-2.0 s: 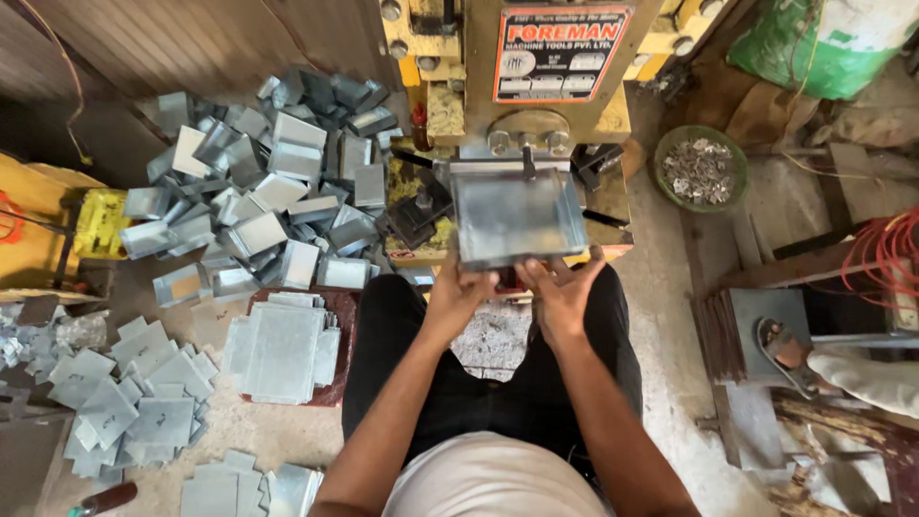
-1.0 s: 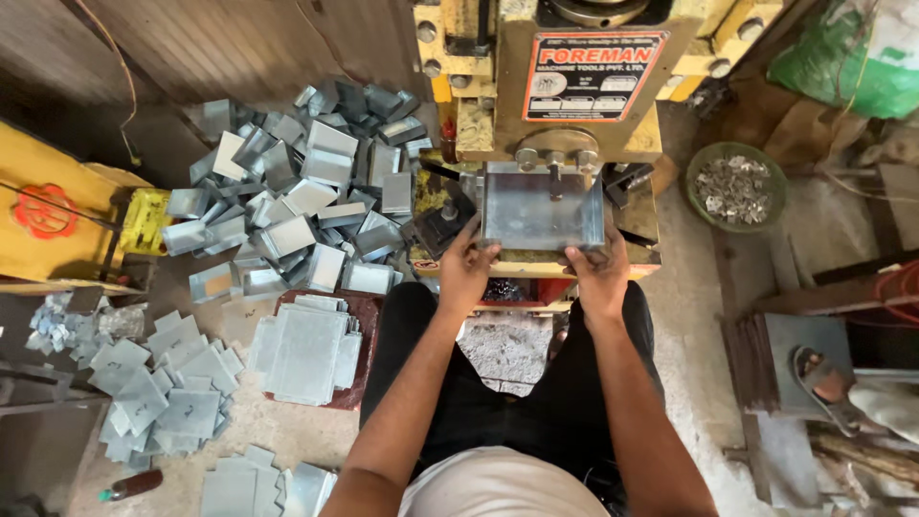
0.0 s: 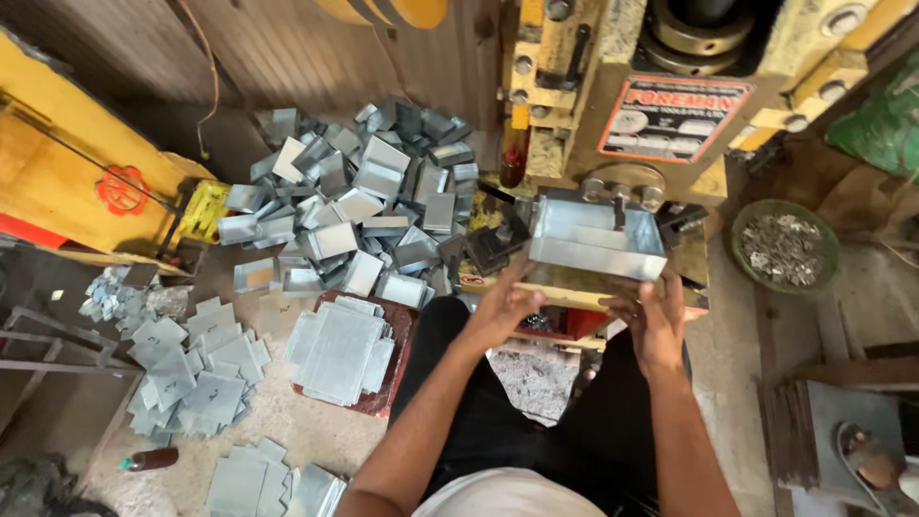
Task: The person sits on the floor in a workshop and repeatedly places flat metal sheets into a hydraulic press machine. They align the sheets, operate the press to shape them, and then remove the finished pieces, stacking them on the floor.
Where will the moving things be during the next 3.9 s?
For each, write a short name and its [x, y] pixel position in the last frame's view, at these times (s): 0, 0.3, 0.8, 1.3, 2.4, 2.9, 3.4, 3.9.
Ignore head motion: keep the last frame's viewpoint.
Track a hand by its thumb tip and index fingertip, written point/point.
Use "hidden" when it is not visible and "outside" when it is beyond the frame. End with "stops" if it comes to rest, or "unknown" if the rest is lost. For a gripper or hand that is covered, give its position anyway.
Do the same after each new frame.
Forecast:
folded metal tray: [596, 241] [605, 249] [542, 353] [314, 231] hidden hidden hidden hidden
notched galvanized metal sheet: [340, 350] [340, 350] [340, 350] [340, 350] [332, 363] [336, 301] [551, 304] [594, 278]
left hand: [543, 295]/[524, 248] [543, 313]/[527, 271] [490, 361]/[488, 367] [352, 312]/[330, 305] [315, 396]/[284, 421] [313, 332]/[313, 342] [509, 312]/[507, 291] [539, 311]/[546, 303]
right hand: [645, 286]/[647, 267] [645, 289]/[660, 274] [580, 359]/[601, 337] [483, 383]/[471, 363] [468, 355]/[460, 349] [449, 348]/[443, 325] [607, 348]/[606, 330] [653, 327]/[673, 298]

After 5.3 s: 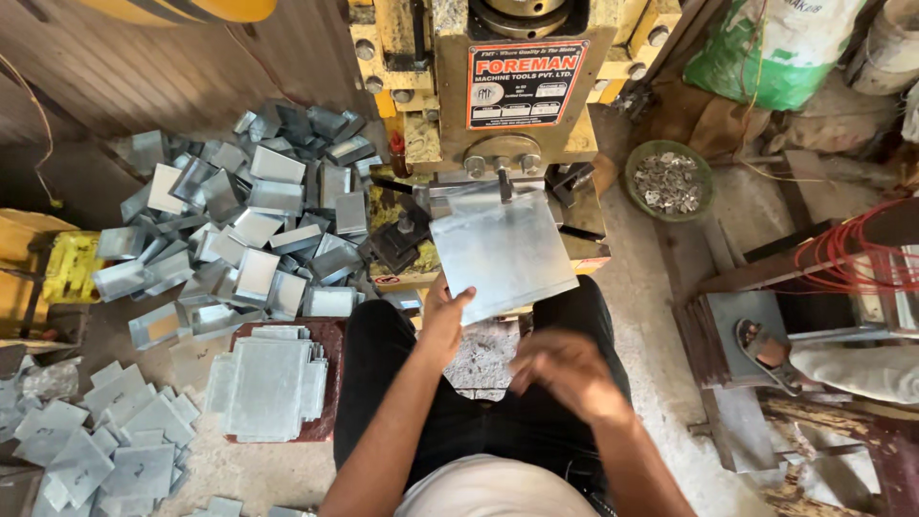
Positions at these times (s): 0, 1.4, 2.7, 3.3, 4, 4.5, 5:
notched galvanized metal sheet: [503, 256] [515, 233] [498, 240] [507, 228] [516, 273] [499, 222] [499, 218]
left hand: [475, 287]/[469, 268] [411, 270]/[444, 266] [457, 288]/[453, 267] [502, 277]/[506, 276] [414, 252]/[457, 259] [463, 262]/[443, 233] [459, 262]/[435, 237]
right hand: [541, 356]/[520, 342] [602, 244]/[583, 238] [516, 282]/[509, 285] [522, 285]/[519, 277] [577, 258]/[576, 232] [525, 258]/[552, 216] [528, 256]/[553, 227]

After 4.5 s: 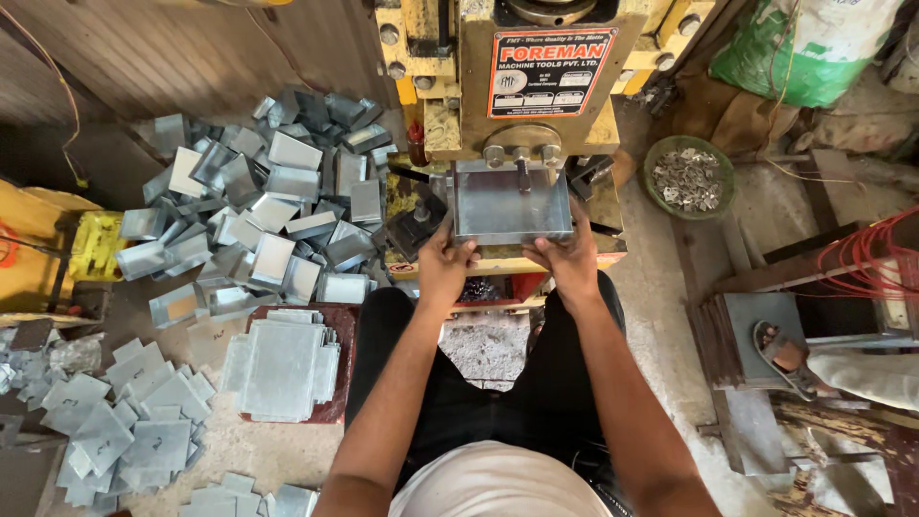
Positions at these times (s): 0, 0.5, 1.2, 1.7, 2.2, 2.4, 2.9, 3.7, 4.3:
notched galvanized metal sheet: [511, 204] [511, 200] [523, 204] [479, 277] [287, 259] [193, 201] hidden hidden hidden
notched galvanized metal sheet: [281, 366] [281, 366] [281, 366] [281, 366] [281, 366] [281, 366] [281, 366] [274, 363] [476, 281]
left hand: [474, 244]/[454, 214] [470, 244]/[446, 218] [479, 253]/[458, 220] [414, 312]/[429, 316] [287, 327]/[292, 317] [269, 319]/[243, 316] [326, 380]/[318, 356] [255, 377]/[257, 386] [408, 297]/[424, 291]
right hand: [537, 241]/[565, 199] [540, 240]/[565, 211] [560, 233]/[570, 204] [526, 281]/[541, 258] [375, 352]/[367, 306] [379, 356]/[368, 334] [385, 365]/[375, 353] [395, 351]/[384, 340] [516, 310]/[522, 278]

